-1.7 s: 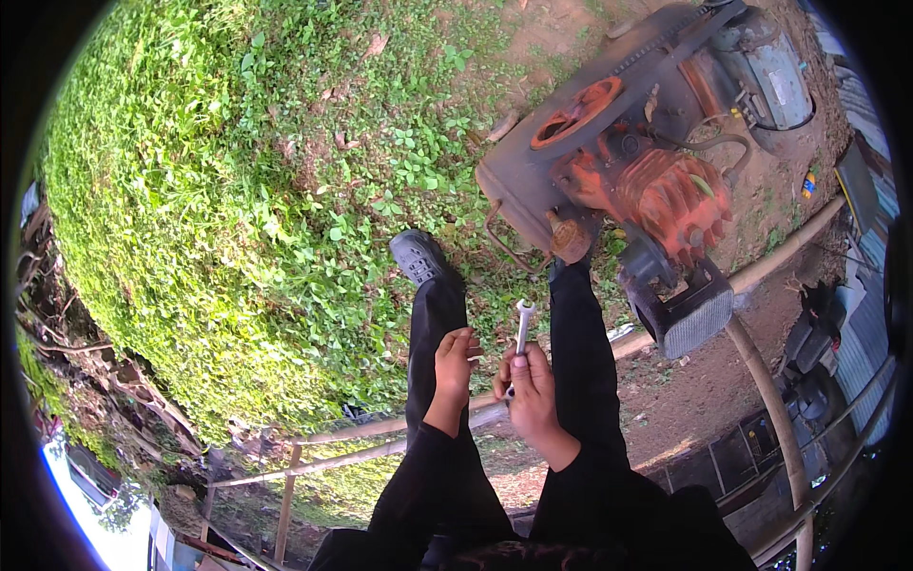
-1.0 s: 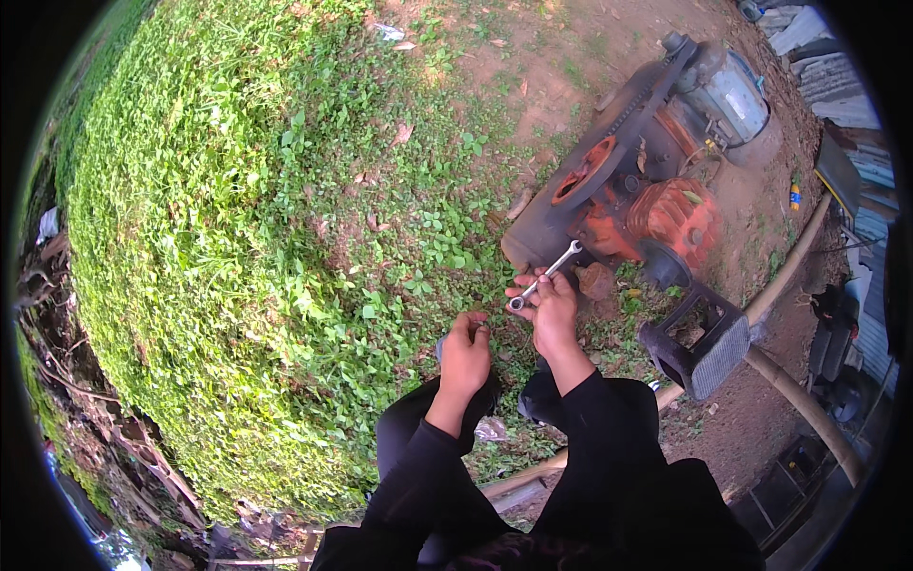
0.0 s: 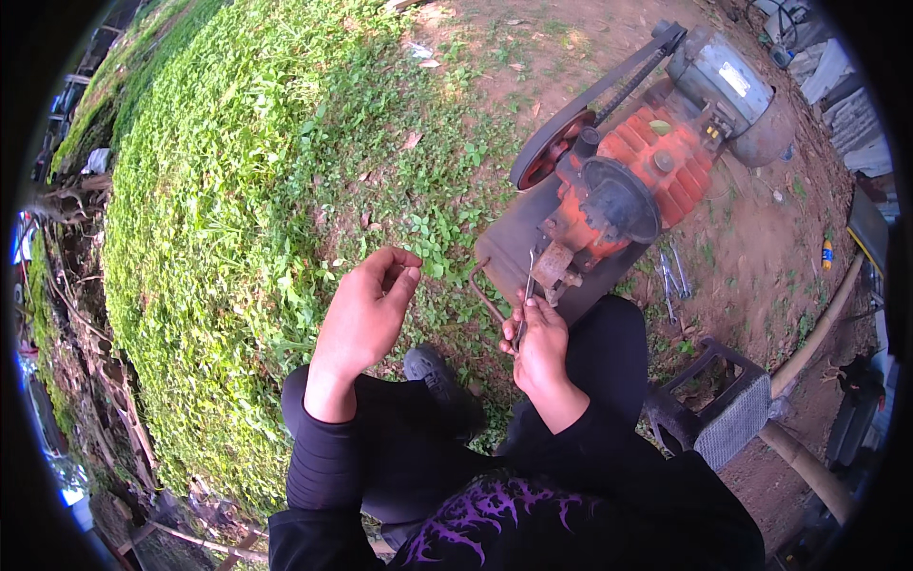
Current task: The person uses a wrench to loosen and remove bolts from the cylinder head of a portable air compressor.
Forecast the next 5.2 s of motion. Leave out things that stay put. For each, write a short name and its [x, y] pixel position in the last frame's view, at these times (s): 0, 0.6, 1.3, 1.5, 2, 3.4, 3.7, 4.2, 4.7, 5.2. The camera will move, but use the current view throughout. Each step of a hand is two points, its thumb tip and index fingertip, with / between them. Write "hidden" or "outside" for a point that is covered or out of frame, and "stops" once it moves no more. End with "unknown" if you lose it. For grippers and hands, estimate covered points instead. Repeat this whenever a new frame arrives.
silver combination wrench: [526, 295] [496, 218] [524, 230] [531, 244] [526, 219] [524, 217] [518, 217] [517, 219] [514, 217] [530, 250]
left hand: [415, 271]/[413, 271] [491, 221]/[485, 234] [518, 227]/[506, 245] [523, 247]/[514, 269] [522, 213]/[511, 219] [514, 213]/[510, 226] [507, 213]/[505, 223] [508, 216]/[505, 227] [507, 213]/[506, 224] [525, 261]/[526, 272]
right hand: [530, 298]/[517, 295] [527, 330]/[521, 312] [597, 284]/[607, 273] [598, 284]/[606, 274] [597, 285]/[605, 275] [610, 289]/[621, 280] [607, 293]/[618, 277] stops

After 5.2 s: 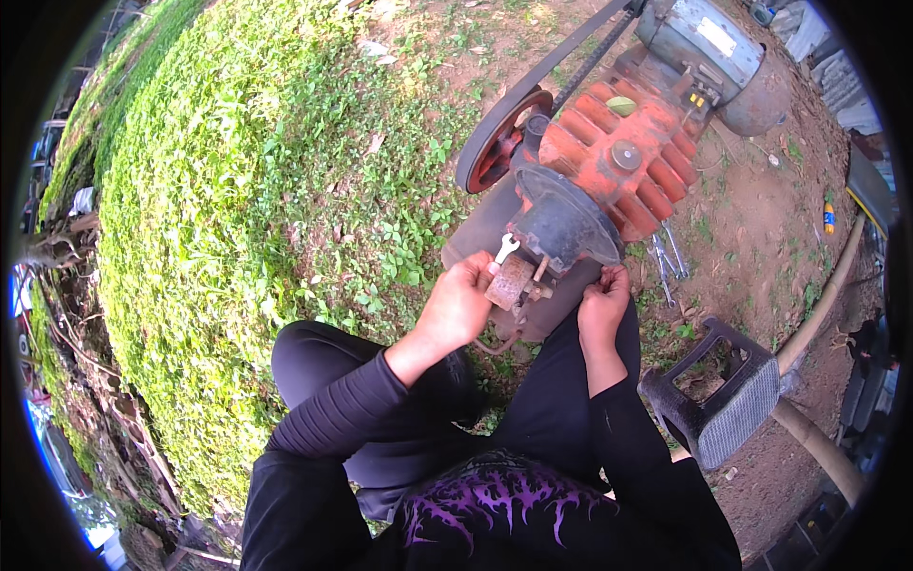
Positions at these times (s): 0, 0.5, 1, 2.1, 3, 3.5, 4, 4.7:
silver combination wrench: [501, 256] [496, 233] [494, 222] [489, 219] [496, 232] [499, 221] [506, 245] [506, 223]
left hand: [496, 268]/[499, 279] [485, 235]/[476, 252] [478, 222]/[472, 231] [480, 220]/[476, 230] [486, 231]/[474, 252] [490, 217]/[481, 226] [504, 255]/[504, 268] [496, 225]/[485, 234]

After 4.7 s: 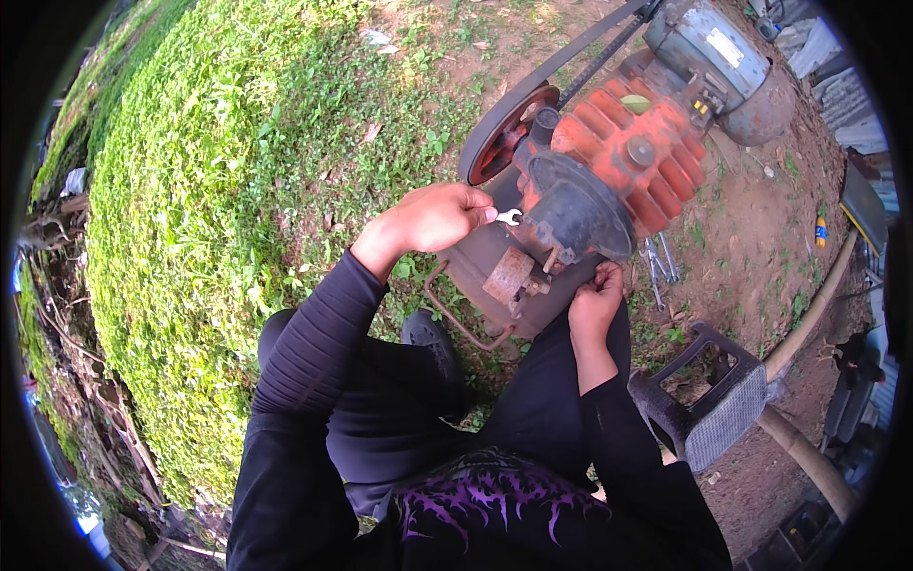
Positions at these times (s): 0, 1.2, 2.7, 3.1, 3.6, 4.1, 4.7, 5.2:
left hand: [492, 219]/[480, 227] [491, 216]/[480, 222] [495, 222]/[488, 235] [483, 224]/[478, 240] [505, 218]/[489, 231] [499, 223]/[492, 237] [508, 233]/[509, 250] [497, 222]/[489, 231]

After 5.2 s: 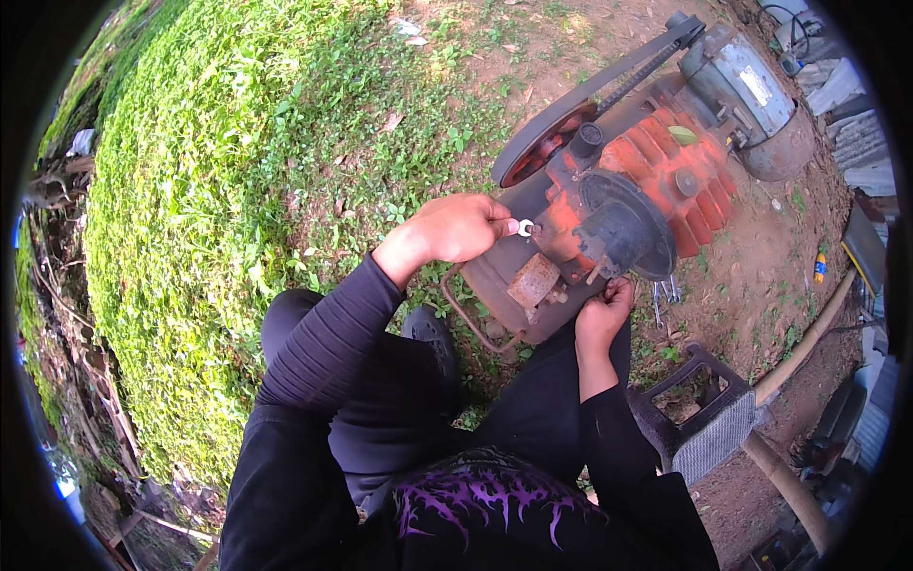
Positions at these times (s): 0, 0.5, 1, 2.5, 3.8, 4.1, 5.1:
left hand: [518, 227]/[508, 235] [520, 245]/[520, 255] [523, 221]/[506, 226] [505, 222]/[502, 227] [501, 236]/[492, 247] [516, 223]/[509, 226] [519, 246]/[516, 256]

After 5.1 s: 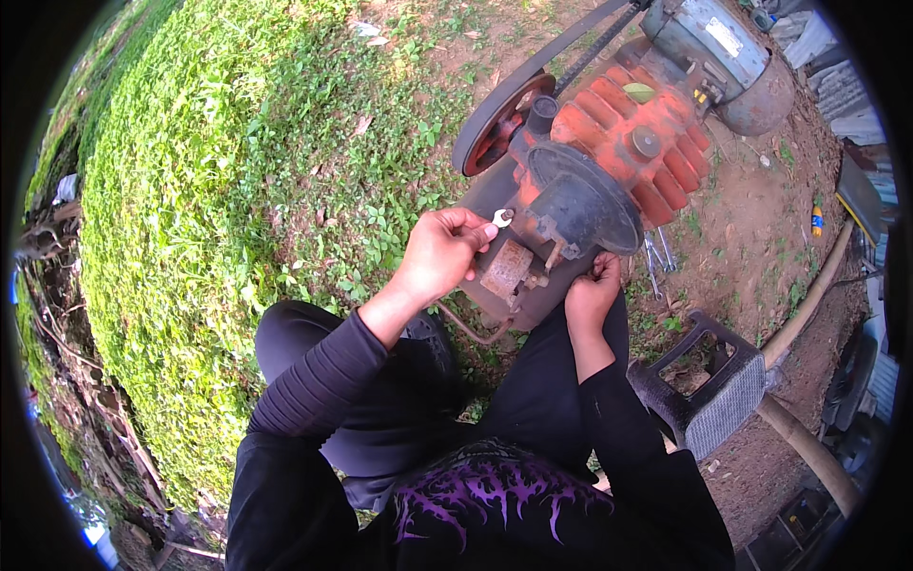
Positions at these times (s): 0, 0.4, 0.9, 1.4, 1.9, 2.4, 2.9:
silver combination wrench: [498, 221] [492, 212] [488, 236] [500, 214] [486, 207] [498, 200] [501, 200]
left hand: [494, 233]/[493, 243] [483, 216]/[480, 222] [487, 241]/[487, 251] [494, 216]/[482, 228] [512, 220]/[505, 202] [513, 215]/[484, 209] [514, 217]/[502, 207]

